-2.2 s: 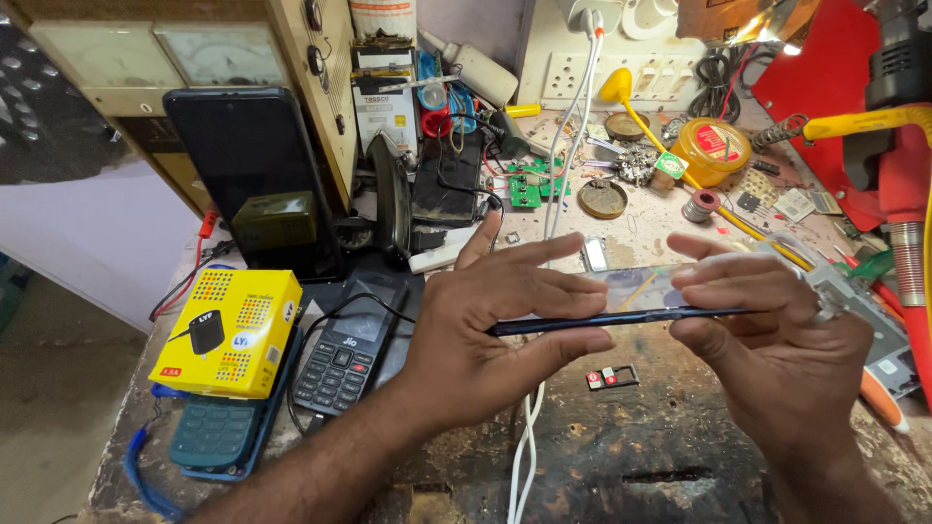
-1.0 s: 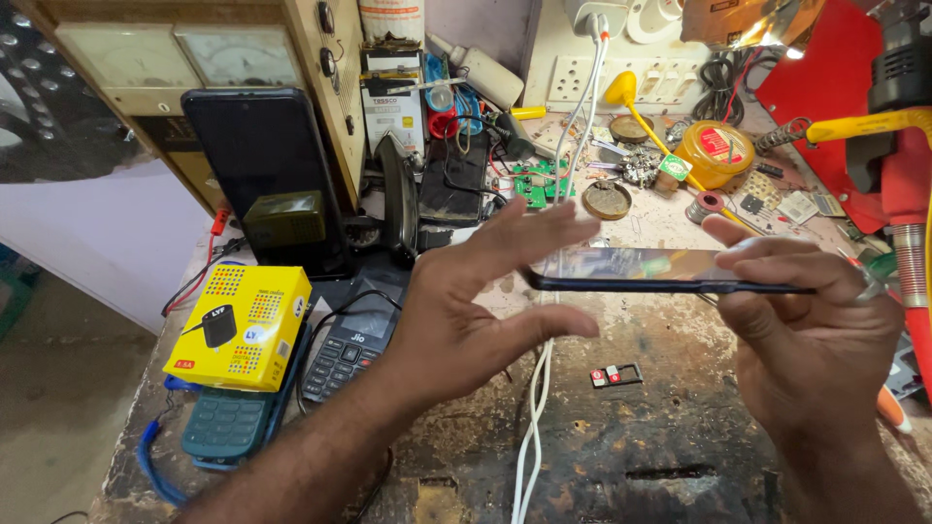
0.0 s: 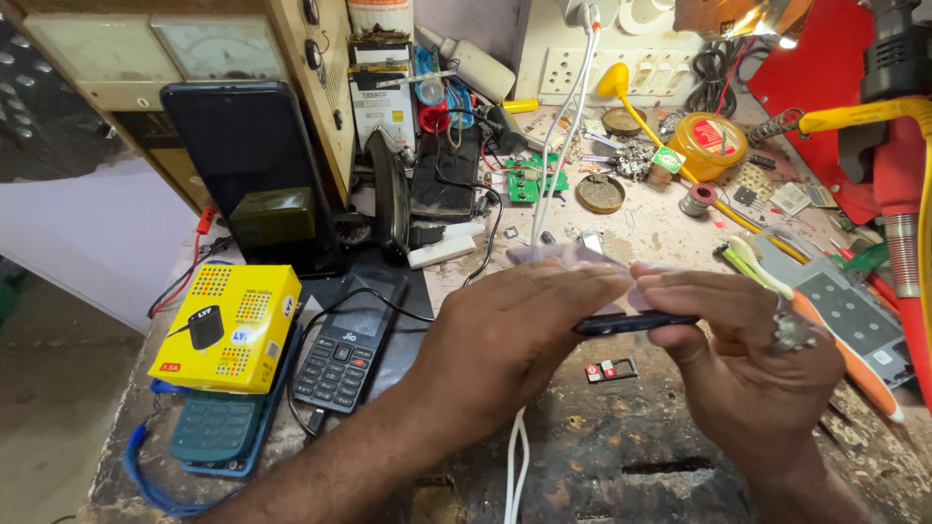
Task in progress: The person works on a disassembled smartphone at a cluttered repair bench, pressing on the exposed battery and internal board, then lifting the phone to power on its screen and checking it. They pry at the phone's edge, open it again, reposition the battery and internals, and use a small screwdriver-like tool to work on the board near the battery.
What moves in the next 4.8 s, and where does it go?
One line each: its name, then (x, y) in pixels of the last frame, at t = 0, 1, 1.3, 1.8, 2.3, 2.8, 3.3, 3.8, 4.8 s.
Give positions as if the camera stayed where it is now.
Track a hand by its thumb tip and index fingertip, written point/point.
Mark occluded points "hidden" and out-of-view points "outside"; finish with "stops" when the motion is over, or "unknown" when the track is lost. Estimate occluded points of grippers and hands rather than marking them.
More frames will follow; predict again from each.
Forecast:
smartphone with back cover removed: (604, 298) (624, 291) (622, 291) (642, 299) (639, 298) (650, 284) (654, 280) (673, 268) (513, 246)
left hand: (595, 329)/(620, 278) (586, 319)/(603, 262) (583, 325)/(589, 278) (610, 348)/(605, 309) (613, 347)/(603, 307) (602, 338)/(598, 291) (608, 354)/(607, 271) (578, 301)/(596, 268) (489, 227)/(472, 195)
right hand: (651, 329)/(660, 298) (739, 282)/(716, 251) (673, 311)/(678, 280) (679, 323)/(699, 292) (681, 323)/(697, 299) (728, 301)/(739, 292) (732, 299)/(749, 291) (753, 279)/(766, 278) (637, 313)/(623, 297)

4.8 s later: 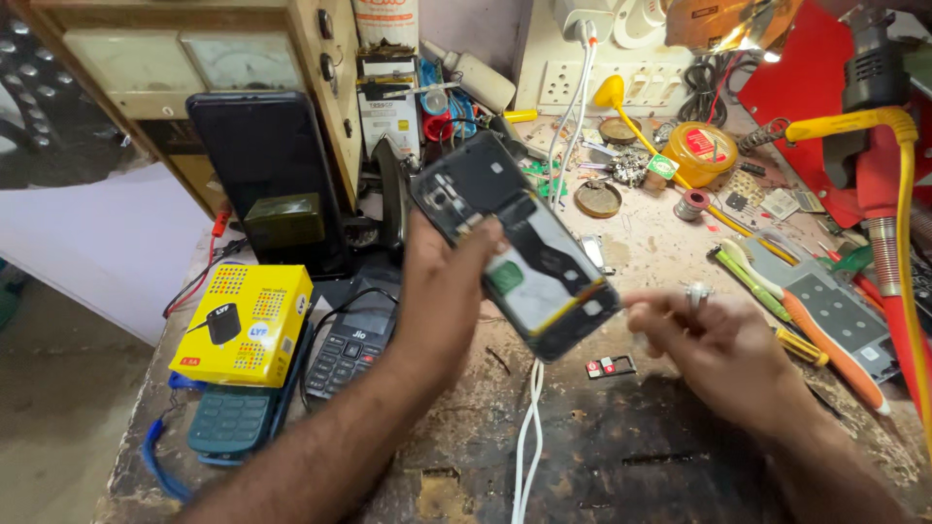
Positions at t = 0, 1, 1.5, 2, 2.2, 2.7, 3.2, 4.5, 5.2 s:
smartphone with back cover removed: (514, 247) (528, 311) (535, 341) (535, 333) (534, 326) (533, 333) (534, 331) stops
black SIM tray: (612, 365) (604, 373) (585, 310) (569, 284) (569, 273) (566, 276) (569, 275) (559, 274) (556, 277)
red and white SIM card: (607, 365) hidden hidden (568, 290) (564, 278) (563, 288) (566, 284) hidden hidden
left hand: (491, 229)/(474, 200) (513, 266)/(465, 203) (569, 299)/(558, 303) (559, 288)/(556, 288) (553, 282)/(553, 287) (555, 294)/(553, 297) (557, 290)/(553, 291) (555, 290)/(548, 294) (549, 294)/(544, 294)
right hand: (632, 312)/(619, 297) (614, 374)/(619, 362) (609, 310)/(595, 304) (596, 292)/(580, 249) (595, 281)/(583, 244) (588, 290)/(573, 254) (592, 286)/(583, 244) (576, 292)/(577, 262) (572, 289)/(568, 265)

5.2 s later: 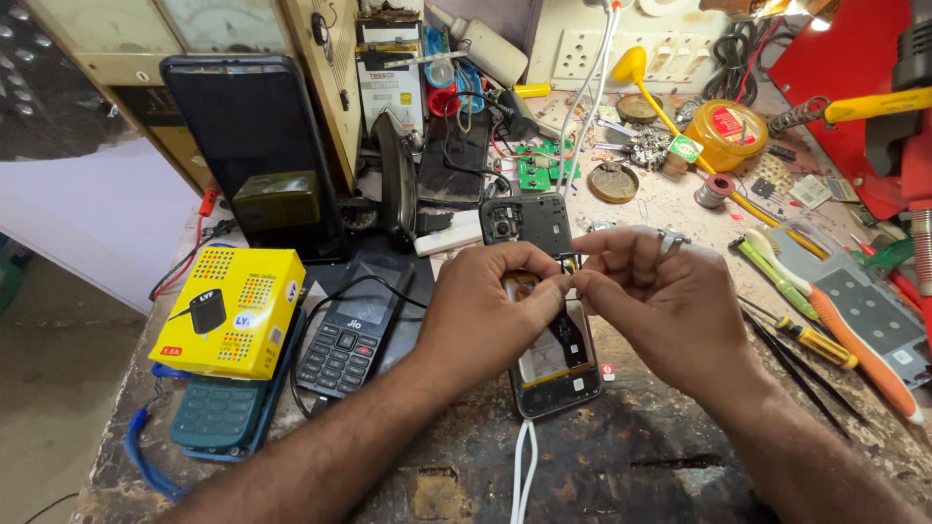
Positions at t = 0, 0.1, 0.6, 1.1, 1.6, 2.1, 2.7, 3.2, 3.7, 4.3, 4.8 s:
smartphone with back cover removed: (545, 320) (543, 316) (543, 310) (544, 314) (547, 314) (548, 314) (545, 311) (559, 305) (551, 357) (554, 368) (560, 358)
black SIM tray: (568, 271) (568, 273) (571, 275) (576, 270) (581, 265) (583, 267) (579, 262) (634, 249) (723, 222) (687, 249) (677, 248)
red and white SIM card: (607, 373) (607, 373) (594, 326) (581, 279) (584, 277) (586, 281) (580, 275) hidden hidden hidden hidden
left hand: (558, 286)/(553, 285) (561, 284)/(554, 286) (565, 280)/(560, 282) (565, 278)/(562, 277) (570, 274)/(567, 274) (568, 280)/(568, 279) (565, 273)/(562, 271) (580, 280)/(590, 267) (574, 298)/(603, 261) (585, 317)/(617, 273) (564, 290)/(599, 284)
right hand: (583, 280)/(579, 254) (598, 280)/(589, 241) (628, 384)/(642, 374) (606, 291)/(597, 276) (600, 293)/(587, 272) (606, 292)/(594, 266) (592, 289)/(588, 255) (641, 262)/(635, 221) (719, 242)/(754, 190) (719, 252)/(766, 213) (687, 263)/(719, 223)

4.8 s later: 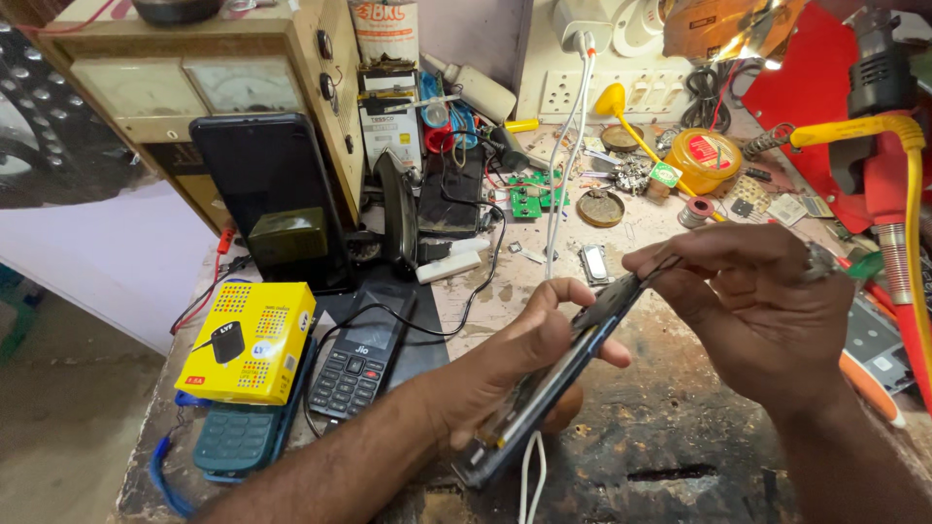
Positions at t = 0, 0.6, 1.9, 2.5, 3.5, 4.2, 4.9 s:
smartphone with back cover removed: (553, 376) (539, 377) (533, 384) (535, 389) (581, 309) (578, 315) (615, 364)
black SIM tray: (657, 271) (646, 300) (622, 325) hidden hidden hidden hidden
left hand: (553, 313)/(589, 306) (571, 353)/(596, 343) (565, 350)/(589, 353) (577, 350)/(588, 345) (537, 255)/(558, 265) (581, 308)/(572, 265) (571, 325)/(600, 308)
right hand: (667, 284)/(692, 247) (660, 305)/(670, 269) (648, 330)/(645, 311) (643, 349)/(619, 321) (617, 360)/(590, 294) (621, 364)/(595, 308) (645, 303)/(621, 296)

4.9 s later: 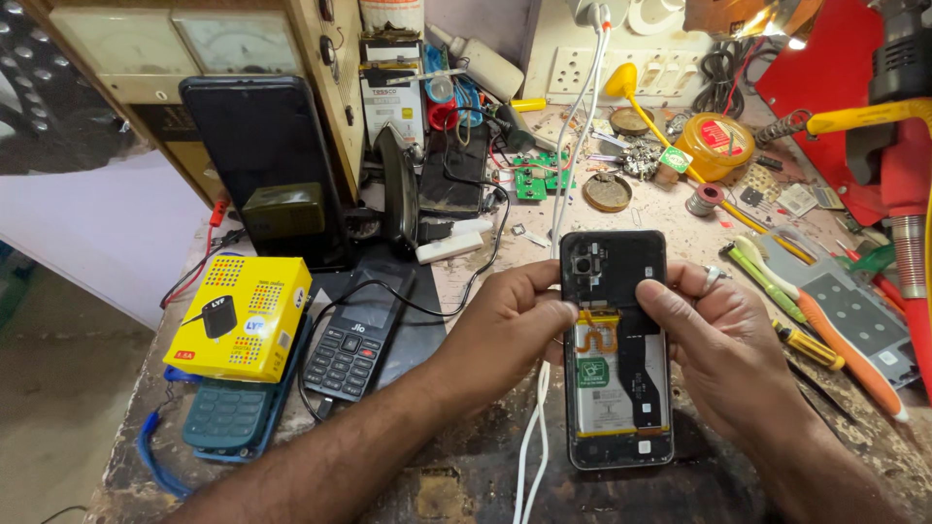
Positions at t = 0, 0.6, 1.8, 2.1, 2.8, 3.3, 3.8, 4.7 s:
smartphone with back cover removed: (616, 349) (608, 352) (593, 312) (643, 273) (615, 378) (606, 371) (614, 364) (584, 364)
green precision screwdriver: (766, 284) (766, 284) (766, 284) (766, 284) (766, 284) (766, 284) (766, 284) (755, 263)
white charging cable: (556, 240) (556, 240) (556, 240) (556, 240) (479, 254) (491, 251) (518, 238) (499, 260)
left hand: (574, 309)/(603, 292) (570, 318)/(601, 294) (576, 290)/(578, 259) (600, 300)/(606, 249) (506, 316)/(493, 319) (556, 325)/(518, 319) (594, 449)/(585, 322) (555, 421)/(567, 319)
right hand: (649, 289)/(624, 281) (645, 298)/(623, 290) (620, 334)/(635, 236) (644, 360)/(712, 223) (657, 435)/(619, 288) (687, 288)/(680, 257) (752, 263)/(759, 260) (759, 283)/(751, 258)

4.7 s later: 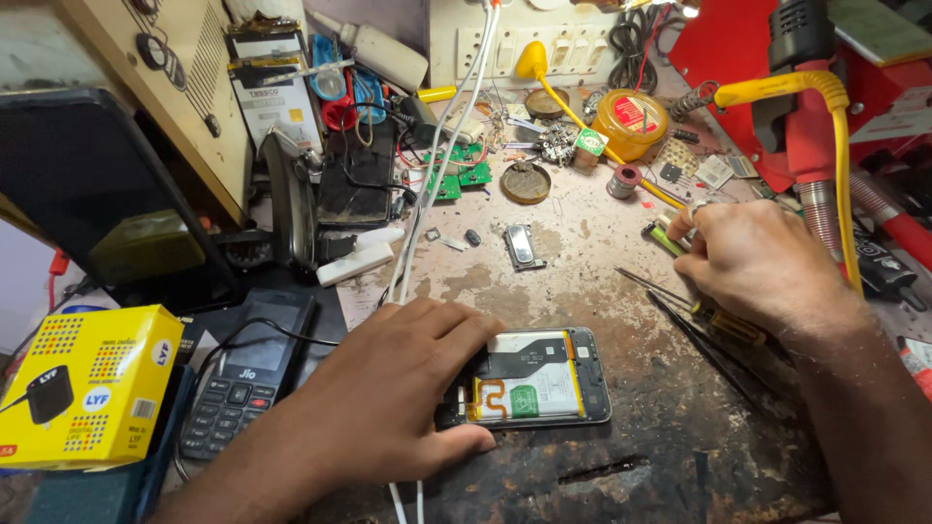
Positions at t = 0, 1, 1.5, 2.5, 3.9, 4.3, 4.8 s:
smartphone with back cover removed: (510, 378) (489, 372) stops
green precision screwdriver: (676, 247) (611, 293) (574, 291) (588, 282) (579, 272) (584, 276) (586, 279)
left hand: (483, 447)/(489, 331) (522, 434)/(527, 342) stops
right hand: (685, 264)/(676, 238) (595, 306)/(612, 299) (560, 310)/(557, 312) (573, 303)/(566, 294) (581, 299)/(631, 235) (584, 295)/(633, 235) (562, 299)/(626, 236)

